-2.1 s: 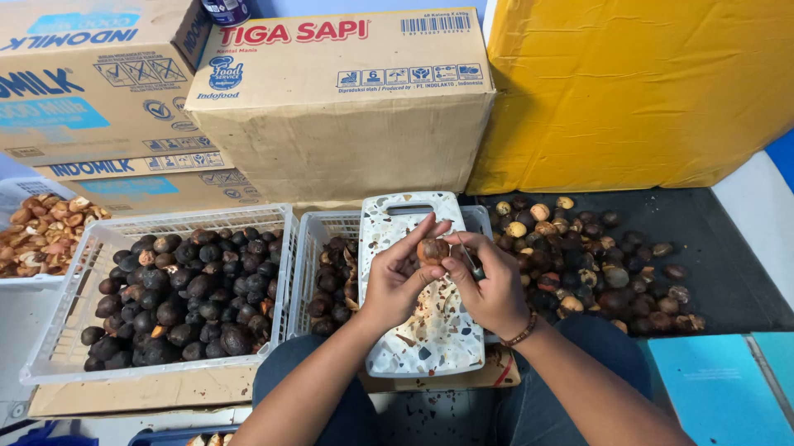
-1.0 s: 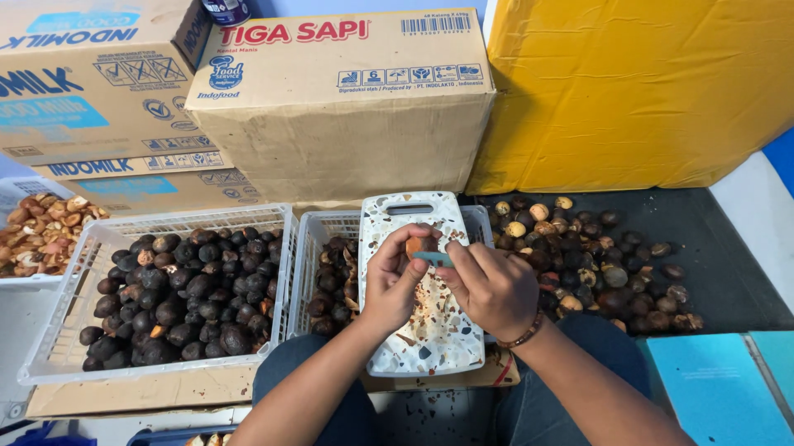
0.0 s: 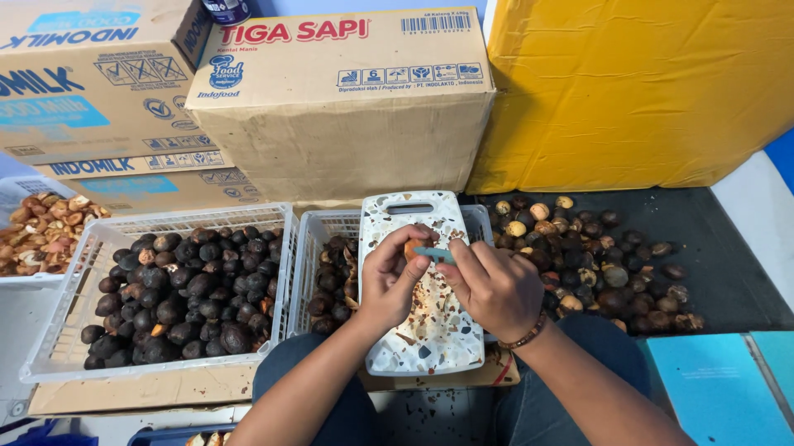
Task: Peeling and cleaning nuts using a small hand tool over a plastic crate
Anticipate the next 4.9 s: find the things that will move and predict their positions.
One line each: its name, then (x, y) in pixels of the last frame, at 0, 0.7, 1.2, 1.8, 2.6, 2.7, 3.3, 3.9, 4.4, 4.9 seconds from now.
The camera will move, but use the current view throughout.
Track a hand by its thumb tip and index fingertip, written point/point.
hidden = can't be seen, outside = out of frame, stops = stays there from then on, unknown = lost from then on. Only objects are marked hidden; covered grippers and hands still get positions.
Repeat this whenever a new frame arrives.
round brown nut: (418, 249) (423, 256) (423, 250) (422, 250) (421, 245) (422, 241) (418, 255) (424, 259) (423, 234) (421, 242)
small teal knife: (442, 255) (442, 256) (440, 256) (439, 259) (451, 246) (450, 241) (441, 260) stops
left hand: (429, 257)/(428, 235) (435, 262)/(436, 240) (433, 261)/(433, 232) (433, 261)/(432, 236) (432, 259)/(429, 219) (428, 255)/(427, 217) (428, 261)/(432, 238) (443, 272)/(440, 232) (412, 238)/(423, 210) (415, 248)/(425, 224)
right hand: (437, 269)/(450, 241) (439, 268)/(450, 241) (435, 270)/(448, 243) (435, 272)/(446, 245) (452, 259)/(446, 220) (456, 255)/(445, 218) (440, 273)/(448, 245) (443, 268)/(449, 244) (473, 241)/(458, 208) (444, 272)/(448, 246)

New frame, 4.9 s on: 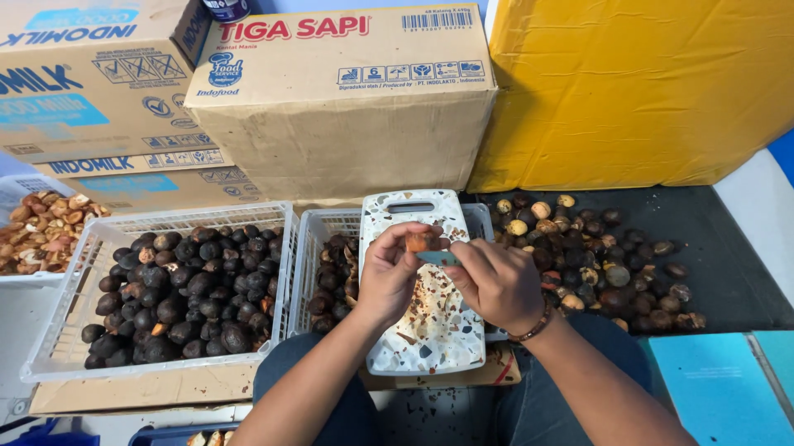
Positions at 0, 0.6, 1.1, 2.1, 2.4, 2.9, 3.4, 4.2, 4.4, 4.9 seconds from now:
left hand: (415, 248)/(425, 223) (433, 265)/(428, 233) (430, 266)/(427, 228) (432, 258)/(428, 231) (434, 262)/(433, 234) (437, 265)/(433, 234) (434, 266)/(433, 236) (430, 260)/(422, 221) (433, 258)/(431, 233) (437, 269)/(428, 236)

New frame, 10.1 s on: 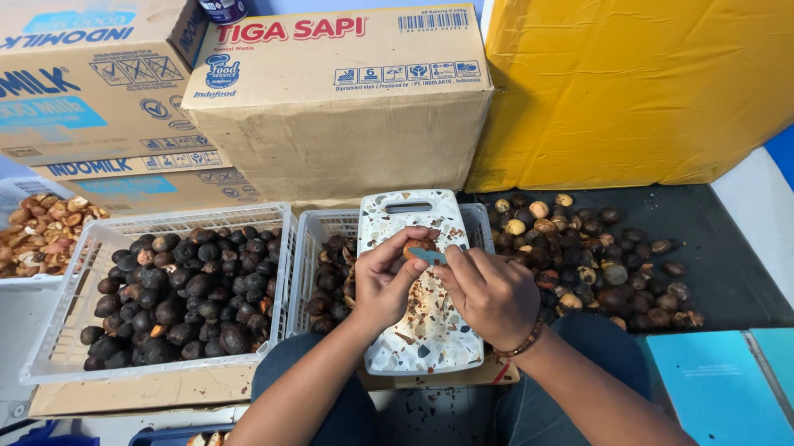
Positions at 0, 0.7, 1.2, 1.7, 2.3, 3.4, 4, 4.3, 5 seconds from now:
small teal knife: (437, 258) (441, 259) (444, 259) (440, 259) (441, 257) (439, 257) (455, 241) (450, 246) (441, 257)
left hand: (430, 259)/(425, 230) (407, 244)/(416, 218) (423, 263)/(420, 225) (430, 261)/(419, 229) (434, 261)/(425, 230) (436, 263)/(429, 234) (439, 263)/(424, 215) (441, 262)/(432, 227) (432, 262)/(423, 225)
right hand: (434, 271)/(446, 249) (469, 242)/(449, 212) (446, 274)/(443, 246) (441, 271)/(448, 246) (441, 271)/(447, 247) (441, 271)/(447, 247) (460, 249)/(454, 233) (472, 241)/(456, 209) (444, 269)/(448, 246)

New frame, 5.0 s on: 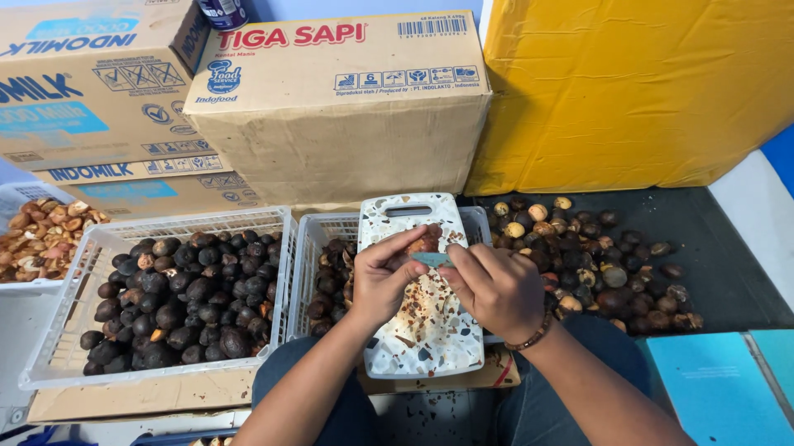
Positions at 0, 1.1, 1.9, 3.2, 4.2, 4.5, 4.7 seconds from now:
round brown nut: (423, 244) (423, 250) (425, 250) (420, 256) (408, 277) (408, 274) (407, 271)
small teal knife: (439, 259) (438, 263) (439, 264) (439, 258) (457, 253) (447, 275) (438, 272)
left hand: (431, 265)/(422, 227) (430, 270)/(418, 233) (434, 271)/(423, 234) (437, 263)/(436, 240) (416, 292)/(415, 272) (415, 290)/(412, 259) (417, 287)/(406, 264)
right hand: (443, 271)/(447, 249) (439, 278)/(447, 253) (439, 280)/(446, 254) (441, 269)/(447, 248) (460, 261)/(450, 242) (444, 284)/(442, 271) (439, 285)/(438, 273)

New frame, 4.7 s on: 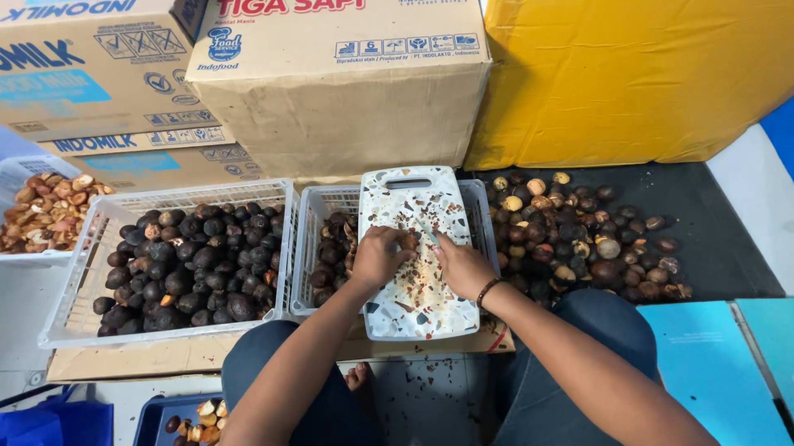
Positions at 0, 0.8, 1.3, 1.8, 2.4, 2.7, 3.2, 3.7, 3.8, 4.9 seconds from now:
round brown nut: (406, 242) (406, 240) (405, 241) (405, 242) (405, 240) (403, 239) (410, 234) (390, 217) (393, 216) (122, 360)
small teal knife: (435, 242) (419, 241) (416, 241) (416, 244) (416, 246) (416, 247) (415, 249) (436, 241) (448, 233) (439, 241)
left hand: (415, 257)/(405, 235) (410, 252)/(409, 232) (414, 252)/(410, 237) (413, 251)/(410, 236) (410, 251)/(408, 236) (407, 248)/(407, 232) (410, 248)/(406, 233) (399, 223)/(394, 216) (405, 222)/(397, 218) (148, 348)/(123, 349)
right hand: (436, 254)/(435, 243) (426, 263)/(420, 241) (423, 264)/(419, 244) (420, 268)/(419, 244) (417, 263)/(418, 242) (411, 265)/(414, 243) (423, 265)/(420, 255) (438, 263)/(439, 248) (448, 252)/(450, 236) (454, 258)/(443, 242)

